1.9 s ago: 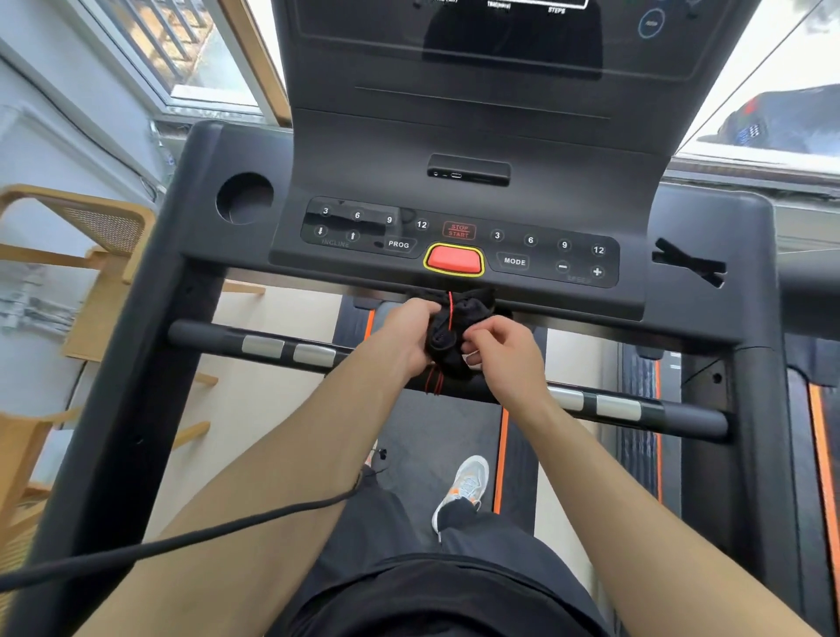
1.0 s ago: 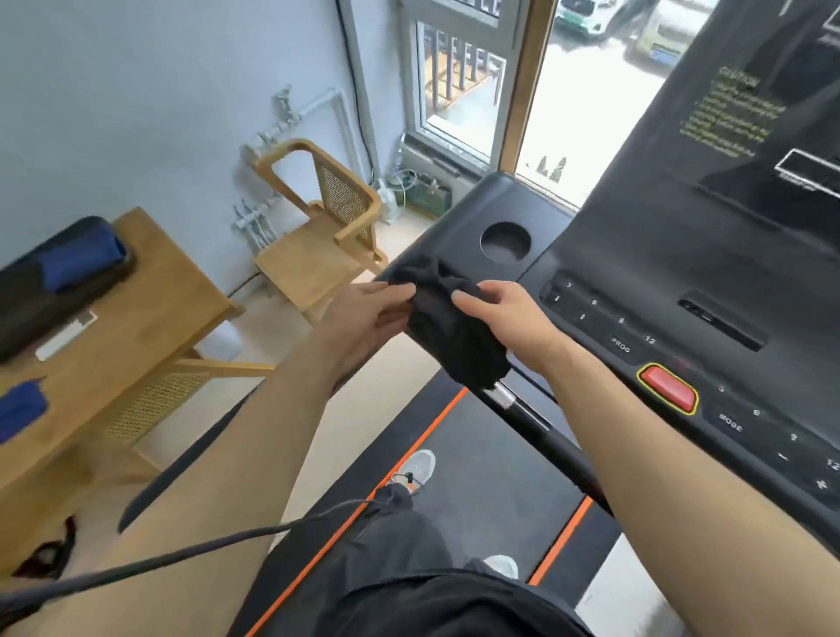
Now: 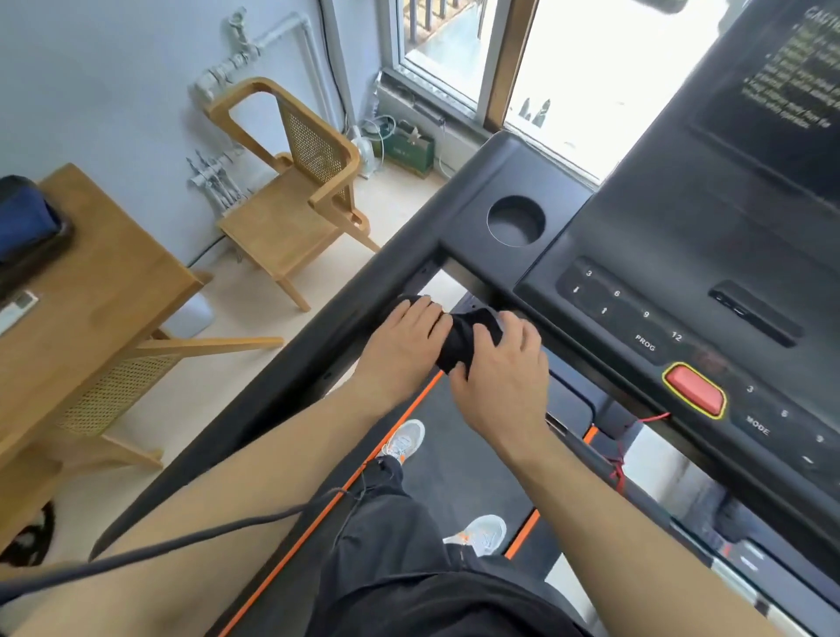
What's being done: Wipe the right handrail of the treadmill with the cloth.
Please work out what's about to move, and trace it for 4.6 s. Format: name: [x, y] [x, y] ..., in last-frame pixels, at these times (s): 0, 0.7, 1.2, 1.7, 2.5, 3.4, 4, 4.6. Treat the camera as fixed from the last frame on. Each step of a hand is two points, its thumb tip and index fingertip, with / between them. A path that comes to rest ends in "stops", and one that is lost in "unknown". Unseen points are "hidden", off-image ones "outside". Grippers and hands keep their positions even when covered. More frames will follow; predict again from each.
black cloth: [459, 336] [448, 366] [440, 354] [447, 337] [475, 372] [476, 363] [499, 378] [510, 428]
left hand: [426, 343]/[435, 324] [425, 334]/[439, 326] [425, 339]/[426, 335] [416, 326]/[426, 331] [457, 376]/[462, 366] [501, 407]/[510, 400] [535, 436]/[541, 426] [542, 454]/[545, 434]
right hand: [465, 372]/[482, 351] [434, 370]/[444, 363] [445, 373]/[456, 364] [446, 366]/[455, 351] [476, 395]/[488, 388] [540, 434]/[543, 419] [566, 452]/[565, 438] [559, 459]/[565, 446]

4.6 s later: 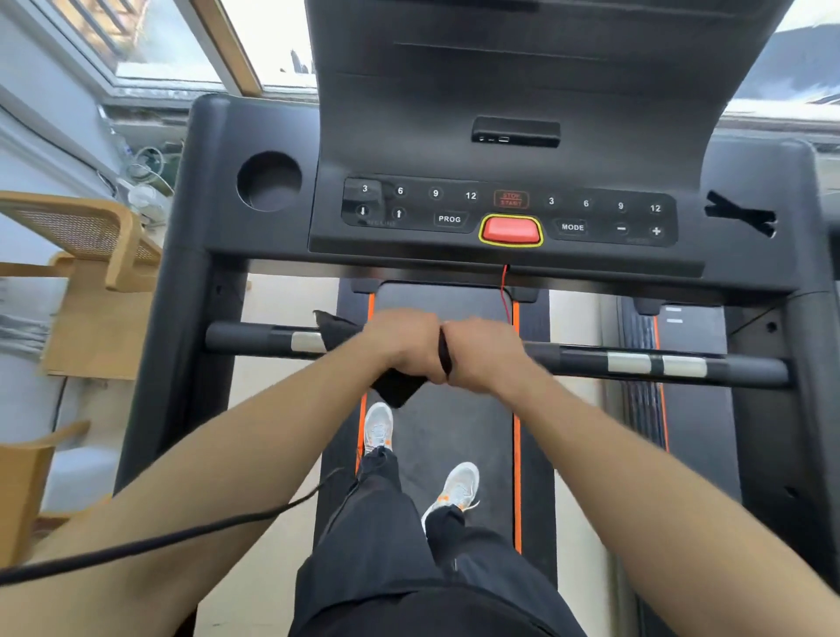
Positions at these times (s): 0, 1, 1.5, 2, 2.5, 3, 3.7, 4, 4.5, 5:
black cloth: [400, 370] [464, 355] [596, 450] [594, 364] [560, 384] [569, 355] [600, 396] [639, 350] [613, 349] [661, 395]
left hand: [438, 372]/[432, 353] [448, 345]/[455, 324] [602, 410]/[590, 357] [567, 365]/[575, 317] [550, 389]/[551, 372] [556, 369]/[552, 357] [617, 396]/[607, 373] [638, 360]/[638, 351] [676, 365]/[675, 356] [693, 393]/[683, 374]
right hand: [456, 365]/[455, 350] [481, 418]/[478, 375] [636, 402]/[624, 385] [621, 356]/[638, 304] [575, 389]/[568, 371] [577, 369]/[584, 358] [628, 392]/[622, 373] [670, 368]/[667, 364] [700, 363]/[699, 359] [706, 384]/[709, 370]

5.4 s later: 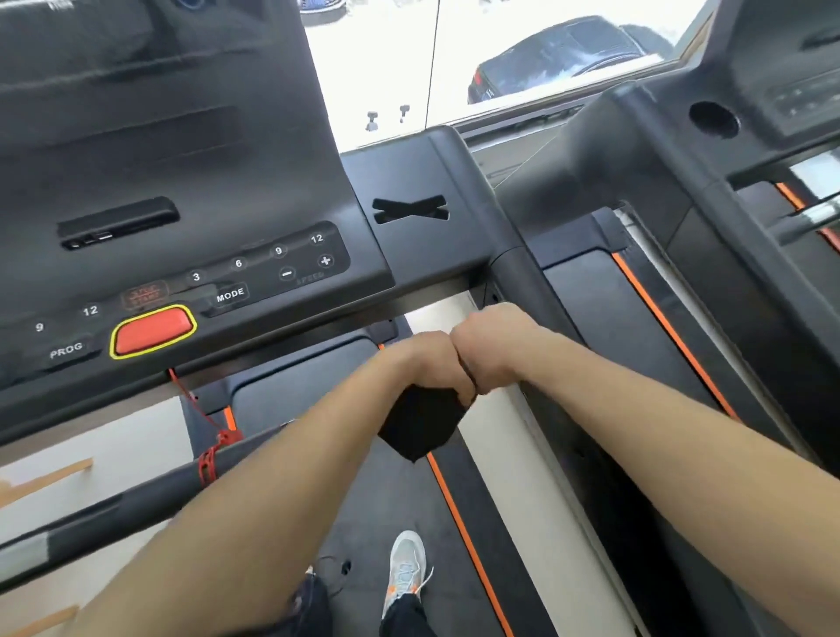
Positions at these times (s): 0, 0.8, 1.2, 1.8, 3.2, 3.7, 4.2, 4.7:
black cloth: [427, 414] [455, 389] [458, 379] [527, 313] [606, 429] [589, 406] [591, 413] [642, 505]
left hand: [465, 400]/[457, 381] [431, 361]/[434, 338] [426, 385]/[427, 373] [522, 270]/[520, 296] [597, 399]/[555, 374] [561, 342]/[544, 361] [559, 359]/[535, 375] [612, 434]/[563, 428]
right hand: [476, 378]/[471, 362] [489, 430]/[478, 365] [510, 357]/[506, 331] [513, 278]/[536, 256] [611, 422]/[608, 387] [576, 341]/[557, 336] [592, 357]/[564, 379] [647, 453]/[614, 478]

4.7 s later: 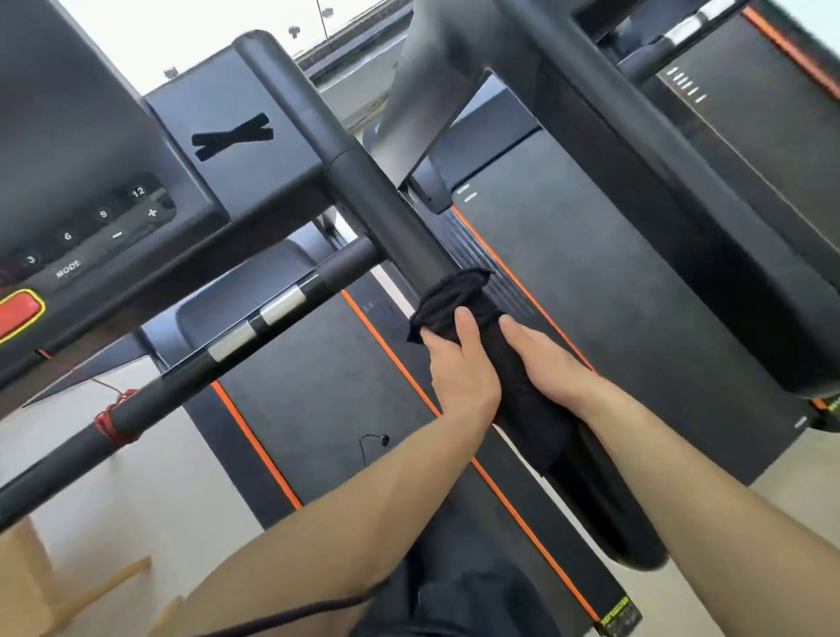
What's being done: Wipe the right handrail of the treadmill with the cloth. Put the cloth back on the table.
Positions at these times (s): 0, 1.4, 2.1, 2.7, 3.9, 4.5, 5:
black cloth: [499, 365] [593, 485] [613, 514] [609, 506] [636, 540] outside outside
left hand: [459, 311]/[434, 317] [586, 457]/[537, 439] [589, 482]/[534, 456] [578, 510]/[597, 487] [609, 511]/[547, 481] outside outside
right hand: [498, 321]/[477, 349] [608, 461]/[582, 437] [638, 487]/[617, 493] [665, 533]/[638, 482] [652, 563]/[644, 551] outside outside

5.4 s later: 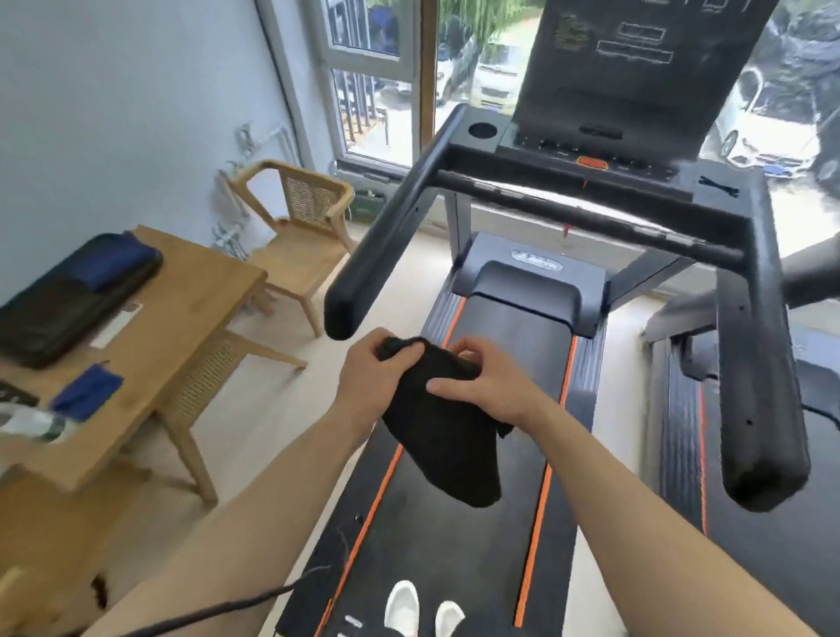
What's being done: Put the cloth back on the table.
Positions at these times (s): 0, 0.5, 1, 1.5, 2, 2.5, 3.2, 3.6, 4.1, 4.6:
black cloth: [444, 420] [282, 482] outside outside outside outside [25, 432] [89, 343] [121, 311] [147, 331]
left hand: [423, 346]/[404, 364] [185, 513]/[178, 489] outside outside outside outside [23, 425]/[35, 401] [54, 345]/[49, 343] [113, 342]/[110, 341] [109, 329]/[101, 330]
right hand: [428, 377]/[443, 364] [330, 429]/[327, 429] [184, 569]/[211, 581] outside outside outside [30, 405]/[17, 393] [102, 308]/[86, 311] [159, 313]/[147, 316] [159, 306]/[156, 300]

